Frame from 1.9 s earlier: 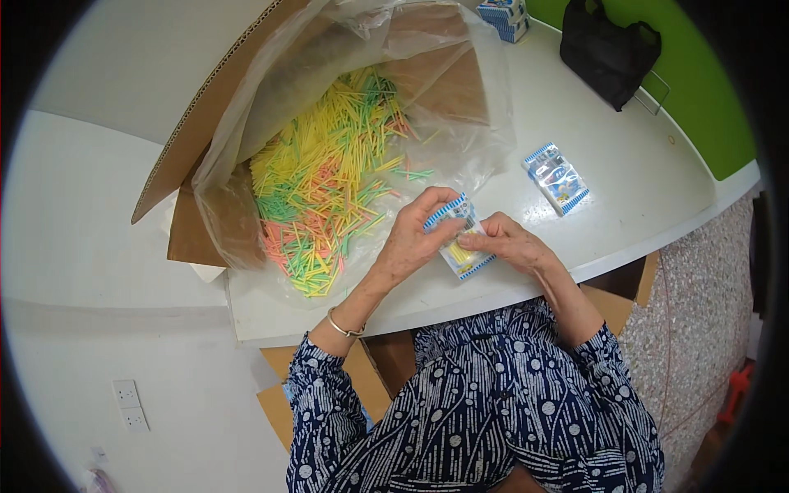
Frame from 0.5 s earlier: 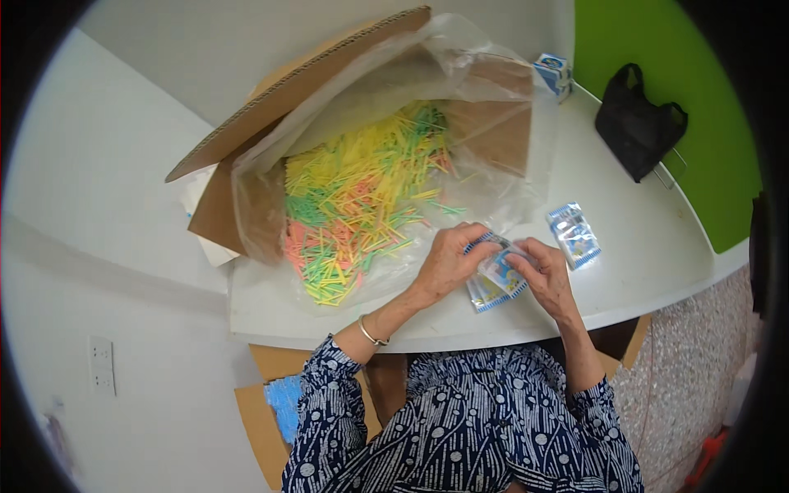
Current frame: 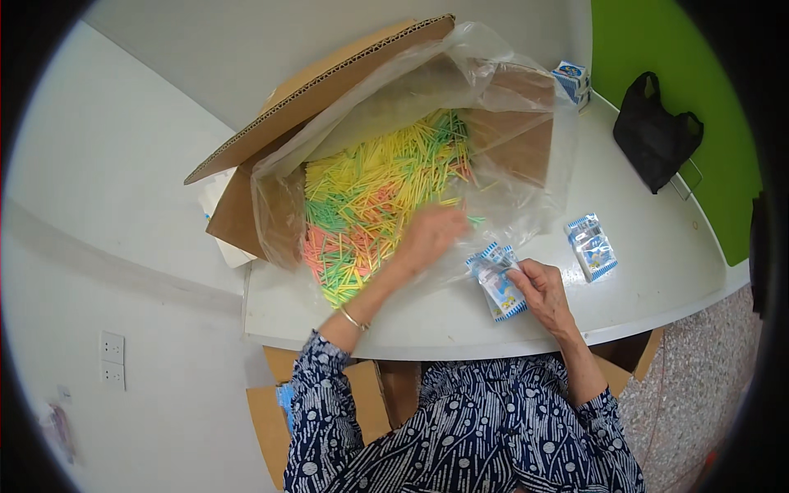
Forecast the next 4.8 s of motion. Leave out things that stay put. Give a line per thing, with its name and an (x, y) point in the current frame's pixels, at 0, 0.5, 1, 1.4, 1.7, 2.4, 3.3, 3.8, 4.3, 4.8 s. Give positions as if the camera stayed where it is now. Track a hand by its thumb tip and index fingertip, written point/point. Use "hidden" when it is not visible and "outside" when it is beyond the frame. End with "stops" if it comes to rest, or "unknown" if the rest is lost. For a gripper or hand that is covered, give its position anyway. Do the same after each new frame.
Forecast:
blue and white plastic packet: (498, 276) (509, 274) (509, 264) (482, 205) (460, 186) (452, 189) (485, 242) (490, 248) (482, 228) (478, 227)
bunch of yellow sticks: hidden hidden (356, 164) (399, 174) (432, 199) (408, 192) (445, 195) (456, 196) (448, 191) (476, 228)
left hand: (461, 227)/(458, 223) (375, 182)/(374, 165) (371, 179)/(369, 167) (407, 165)/(410, 162) (429, 181)/(435, 176) (419, 185)/(419, 176) (451, 175)/(468, 188) (473, 195)/(488, 205) (459, 197)/(464, 192) (468, 220)/(463, 187)
right hand: (511, 275)/(513, 280) (524, 272)/(523, 279) (520, 261)/(520, 272) (488, 206)/(478, 211) (458, 193)/(446, 187) (461, 188)/(454, 184) (493, 237)/(486, 244) (496, 242)/(487, 247) (489, 227)/(477, 225) (489, 225)/(477, 219)

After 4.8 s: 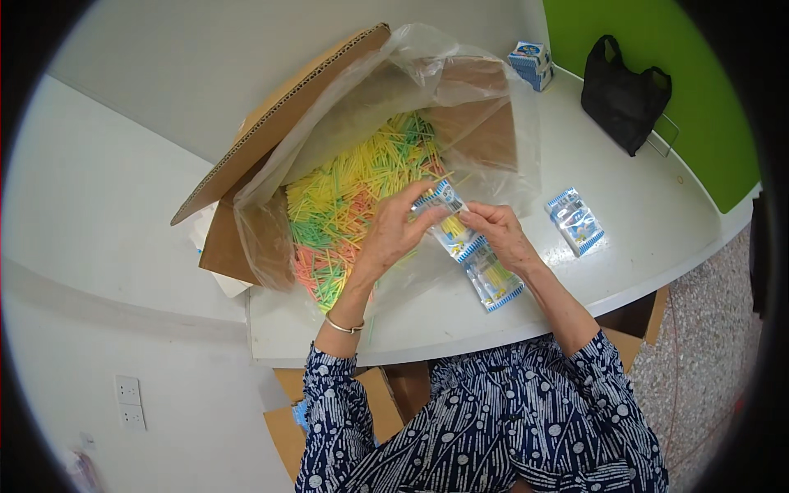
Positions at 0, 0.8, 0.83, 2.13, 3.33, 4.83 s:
blue and white plastic packet: (451, 222) (499, 269) (499, 270) (486, 284) stops
blue and white plastic packet: (574, 221) (574, 221) (574, 221) (568, 217) (492, 255) (486, 225)
left hand: (441, 217)/(432, 185) (496, 253)/(498, 229) (499, 255)/(500, 232) (478, 248)/(471, 225) (490, 243)/(488, 240) (381, 195)/(374, 187)
right hand: (463, 218)/(451, 214) (492, 275)/(494, 278) (493, 278)/(497, 281) (582, 209)/(585, 209) (507, 251)/(510, 238) (501, 223)/(503, 236)

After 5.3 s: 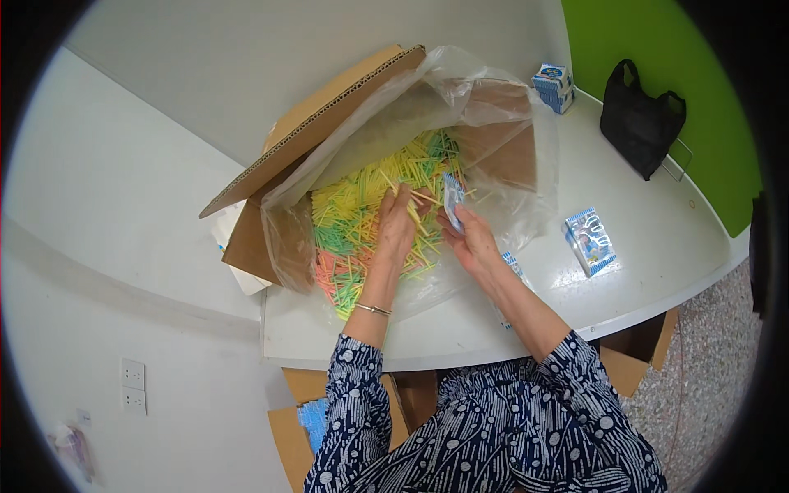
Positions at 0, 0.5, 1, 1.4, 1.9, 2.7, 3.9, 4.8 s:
blue and white plastic packet: (452, 202) (454, 200) (445, 201) (457, 231) (472, 244) (471, 235) (478, 248) (517, 237)
bunch of mostly yellow sticks: (408, 202) (425, 213) (413, 210) (409, 200) (432, 205) (455, 220) hidden hidden
left hand: (407, 184)/(413, 187) (439, 203)/(435, 198) (410, 191)/(415, 186) (396, 178)/(405, 181) (431, 182)/(458, 191) (453, 212)/(447, 190) (479, 236)/(475, 213) (429, 252)/(434, 244)
right hand: (456, 205)/(445, 205) (455, 202)/(444, 198) (461, 198)/(454, 198) (471, 225)/(470, 236) (485, 236)/(478, 244) (483, 231)/(477, 238) (481, 259)/(475, 255) (518, 245)/(511, 250)

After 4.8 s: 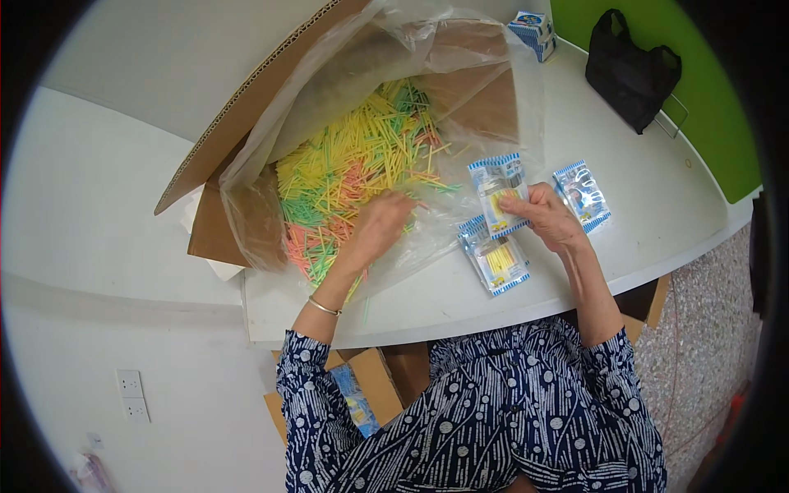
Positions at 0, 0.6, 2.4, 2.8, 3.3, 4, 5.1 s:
blue and white plastic packet: (501, 195) (491, 206) (502, 246) (510, 258) (501, 275) stops
blue and white plastic packet: (582, 196) (582, 196) (582, 196) (574, 195) (526, 200) (480, 244) (481, 233)
left hand: (405, 216)/(409, 207) (433, 192)/(441, 182) (486, 229)/(480, 205) (491, 246)/(492, 217) (517, 212)/(507, 182) (465, 222)/(463, 220) (342, 145)/(337, 131)
right hand: (503, 203)/(494, 208) (492, 211)/(483, 223) (491, 253)/(493, 258) (582, 198)/(593, 188) (549, 216)/(550, 203) (485, 234)/(491, 235) (495, 232)/(503, 241)

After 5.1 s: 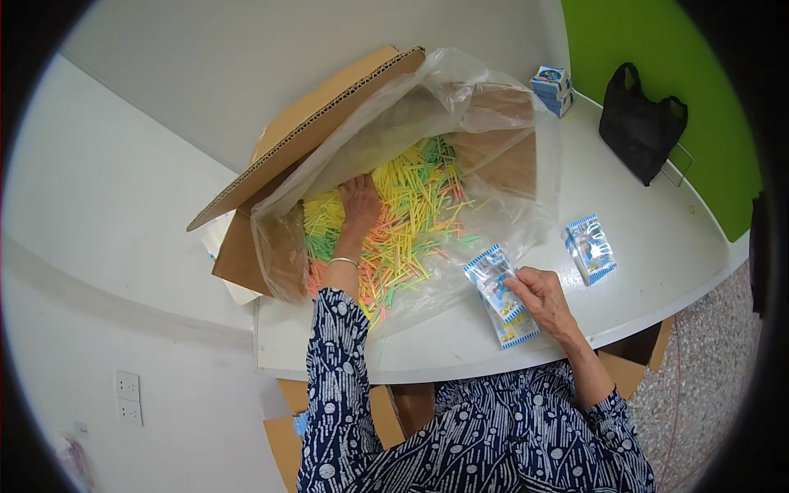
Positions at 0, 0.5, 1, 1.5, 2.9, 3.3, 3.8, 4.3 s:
blue and white plastic packet: (497, 282) (499, 245) (467, 206) (465, 202) (486, 259) (487, 272) (499, 283) (510, 312)
bunch of yellow and pink sticks: hidden (355, 183) (439, 220) (431, 214) (451, 230) (486, 271) hidden hidden
left hand: (370, 188)/(366, 174) (362, 187)/(352, 175) (431, 198)/(439, 198) (447, 207)/(448, 205) (460, 218)/(477, 215) (486, 247)/(486, 228) (504, 268)/(508, 234) (511, 297)/(517, 266)
right hand: (510, 283)/(517, 291) (506, 255)/(499, 261) (462, 207)/(453, 205) (468, 204)/(460, 201) (494, 258)/(484, 263) (494, 266)/(482, 268) (504, 292)/(497, 290) (597, 248)/(609, 237)

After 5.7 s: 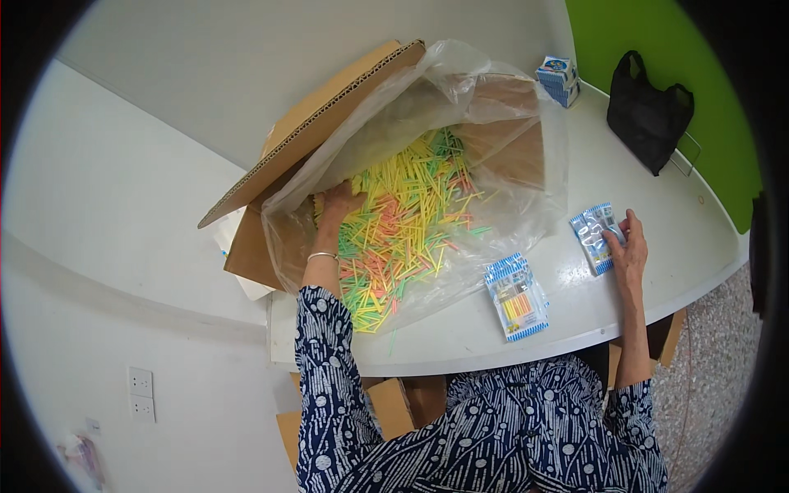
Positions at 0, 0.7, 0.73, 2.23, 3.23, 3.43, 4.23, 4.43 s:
blue and white plastic packet: (599, 237) (601, 233) (601, 233) (434, 199) (450, 212) (449, 216) (463, 227) (471, 234)
bunch of yellow and green sticks: hidden (350, 187) (350, 186) (456, 243) (401, 198) (387, 187) (397, 193) (386, 186)
left hand: (365, 197)/(344, 174) (362, 197)/(354, 189) (362, 197)/(355, 190) (449, 228)/(472, 235) (409, 188)/(414, 185) (391, 175)/(398, 178) (399, 176)/(408, 182) (390, 171)/(399, 176)
right hand: (611, 231)/(627, 212) (616, 225)/(621, 230) (617, 225)/(622, 230) (439, 191)/(434, 196) (453, 209)/(449, 208) (452, 211)/(450, 216) (461, 215)/(461, 226) (465, 223)/(464, 234)

